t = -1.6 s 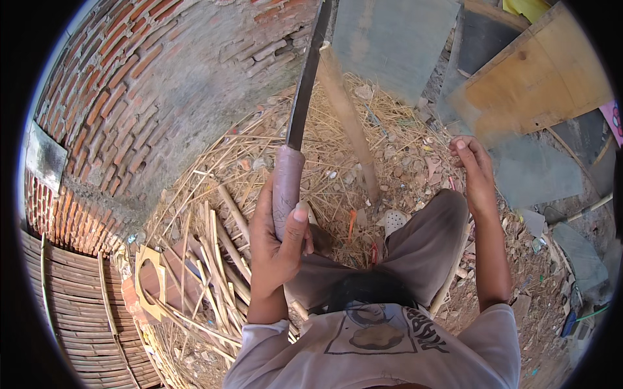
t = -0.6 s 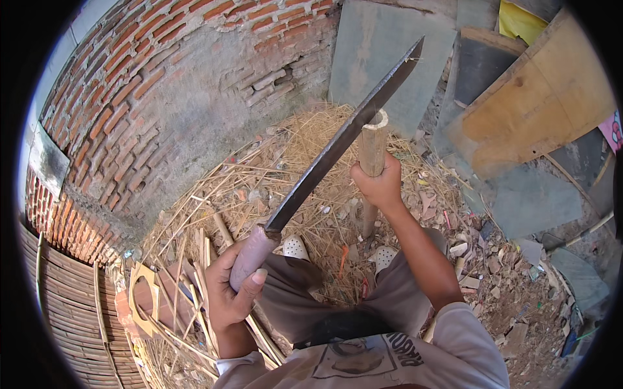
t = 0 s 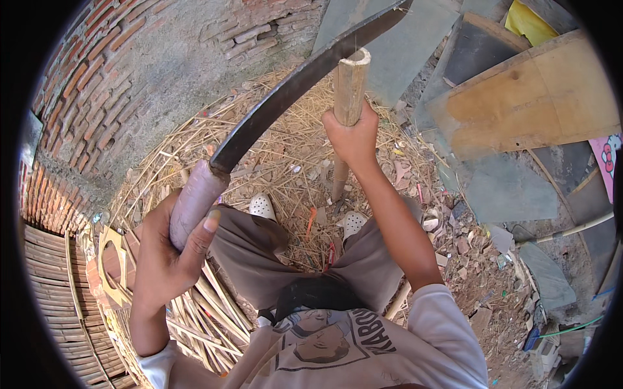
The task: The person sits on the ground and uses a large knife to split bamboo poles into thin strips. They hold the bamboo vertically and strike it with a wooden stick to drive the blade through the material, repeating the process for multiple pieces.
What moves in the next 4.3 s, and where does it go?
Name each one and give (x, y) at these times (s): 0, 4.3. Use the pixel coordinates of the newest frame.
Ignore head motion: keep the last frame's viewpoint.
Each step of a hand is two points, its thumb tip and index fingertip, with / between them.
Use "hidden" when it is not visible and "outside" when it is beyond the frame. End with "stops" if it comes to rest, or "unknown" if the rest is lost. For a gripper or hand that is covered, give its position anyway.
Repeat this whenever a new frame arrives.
machete with purple handle: (271, 105) (292, 101)
bamboo pole: (348, 117) (322, 118)
wooden striking stick: (398, 300) (542, 248)
left hand: (216, 221)/(208, 211) (253, 135)/(235, 143)
right hand: (325, 117)/(332, 101) (605, 201)/(605, 184)

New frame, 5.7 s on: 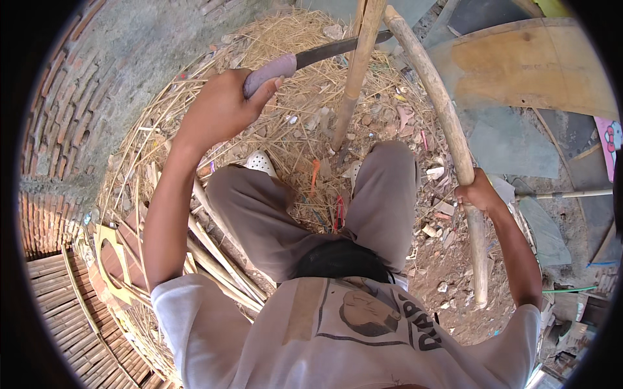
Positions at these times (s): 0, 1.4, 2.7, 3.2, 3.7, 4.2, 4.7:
machete with purple handle: (316, 54) (317, 86) (315, 94) (303, 85) (319, 86) (338, 90) (338, 94)
bamboo pole: (359, 66) (363, 68) (353, 76) (340, 65) (358, 67) (375, 80) (375, 85)
wooden striking stick: (458, 146) (522, 136) (530, 126) (467, 148) (430, 143) (525, 121) hidden
left hand: (276, 89)/(252, 101) (278, 121)/(257, 127) (284, 133)/(262, 140) (273, 123)/(254, 134) (286, 124)/(265, 128) (304, 121)/(280, 125) (306, 123)/(283, 126)
right hand: (469, 180)/(472, 168) (504, 198)/(505, 184) (512, 162)/(514, 153) (472, 200)/(473, 189) (438, 187)/(443, 179) (505, 150)/(508, 143) unknown

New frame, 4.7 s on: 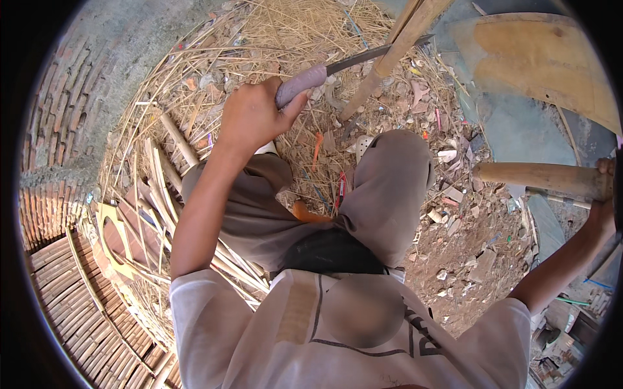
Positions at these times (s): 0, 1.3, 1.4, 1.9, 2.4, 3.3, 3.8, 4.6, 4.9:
machete with purple handle: (346, 63) (322, 61) (321, 61) (308, 55) (305, 57) (320, 68) (317, 33) (340, 49) (325, 54)
bamboo pole: (391, 56) (371, 46) (371, 48) (354, 40) (353, 43) (383, 46) (357, 43) (378, 49) (360, 56)
wooden striking stick: hidden (553, 192) (457, 142) (554, 155) (566, 193) (417, 153) (580, 224) (500, 131) (593, 226)
left hand: (304, 96)/(278, 99) (270, 94)/(246, 101) (267, 94)/(243, 100) (250, 85)/(230, 89) (248, 86)/(225, 91) (270, 89)/(242, 90) (279, 46)/(245, 54) (307, 65)/(269, 69) (295, 81)/(260, 87)

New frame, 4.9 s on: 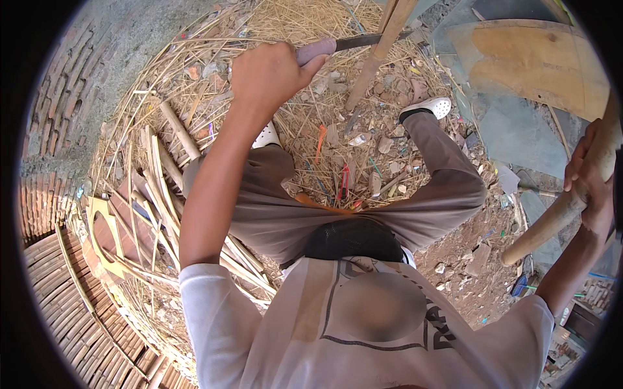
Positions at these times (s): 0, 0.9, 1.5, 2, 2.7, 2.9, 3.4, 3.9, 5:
machete with purple handle: (350, 42) (366, 55) (381, 61) (379, 59) (390, 67) (396, 67) (384, 65) (359, 33) (344, 43)
bamboo pole: (383, 47) (415, 40) (434, 42) (436, 39) (444, 50) (443, 54) (446, 48) (407, 23) (392, 15)
wooden striking stick: (589, 185) (448, 140) (463, 145) (445, 143) (456, 140) (578, 182) (462, 117) (568, 211) (481, 141)
left hand: (320, 64)/(283, 68) (314, 70)/(305, 68) (329, 72)/(320, 69) (329, 77)/(323, 73) (343, 76)/(335, 78) (349, 80)/(342, 82) (336, 83)/(328, 76) (303, 45)/(300, 39) (285, 58)/(282, 56)
right hand: (564, 159)/(563, 137) (456, 197)/(451, 179) (472, 218)/(467, 193) (457, 212)/(452, 201) (464, 201)/(464, 188) (558, 190)/(557, 178) (494, 226)/(496, 211) (531, 213)/(534, 212) (437, 192)/(440, 192)

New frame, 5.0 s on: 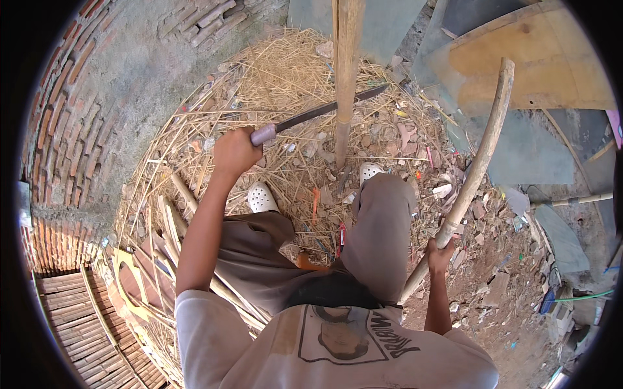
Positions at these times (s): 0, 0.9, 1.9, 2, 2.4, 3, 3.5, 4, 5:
machete with purple handle: (307, 116) (312, 100) (336, 109) (329, 114) (322, 129) (313, 130) (337, 137) (355, 161) (348, 178)
bamboo pole: (347, 73) (346, 85) (375, 85) (364, 85) (371, 81) (291, 72) (314, 87) (327, 93) (312, 82)
wooden striking stick: (474, 177) (436, 181) (577, 227) (578, 228) (424, 195) (432, 236) (428, 214) (422, 186) (422, 186)
left hand: (255, 143)/(253, 140) (263, 127)/(261, 121) (293, 132)/(291, 127) (286, 143)/(284, 138) (277, 147)/(275, 141) (318, 174)/(309, 175) (357, 189)/(341, 181) (284, 153)/(221, 118) (318, 14)/(287, 16)
right hand: (431, 240)/(436, 238) (434, 252)/(440, 244) (553, 226)/(559, 219) (554, 222)/(561, 215) (422, 252)/(425, 247) (415, 292)/(423, 292) (452, 218)/(462, 203) (358, 216)/(362, 221) (332, 227)/(338, 229)

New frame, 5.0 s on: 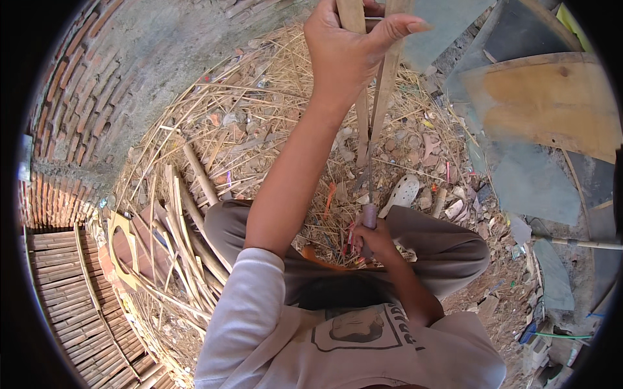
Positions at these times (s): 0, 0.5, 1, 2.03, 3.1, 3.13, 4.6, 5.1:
machete with purple handle: (370, 180) (385, 164) (366, 166) (327, 194) stops
bamboo pole: (372, 83) (383, 109) (383, 77) (381, 93) (374, 99) (373, 96) (341, 91) (316, 108)
left hand: (415, 21)/(374, 10) (463, 10)/(413, 5) outside outside/(395, 8) outside outside outside outside/(257, 15)
right hand: (351, 228)/(356, 231) (385, 198)/(390, 204) (335, 206)/(341, 208) outside outside outside (492, 28)/(495, 38) unknown

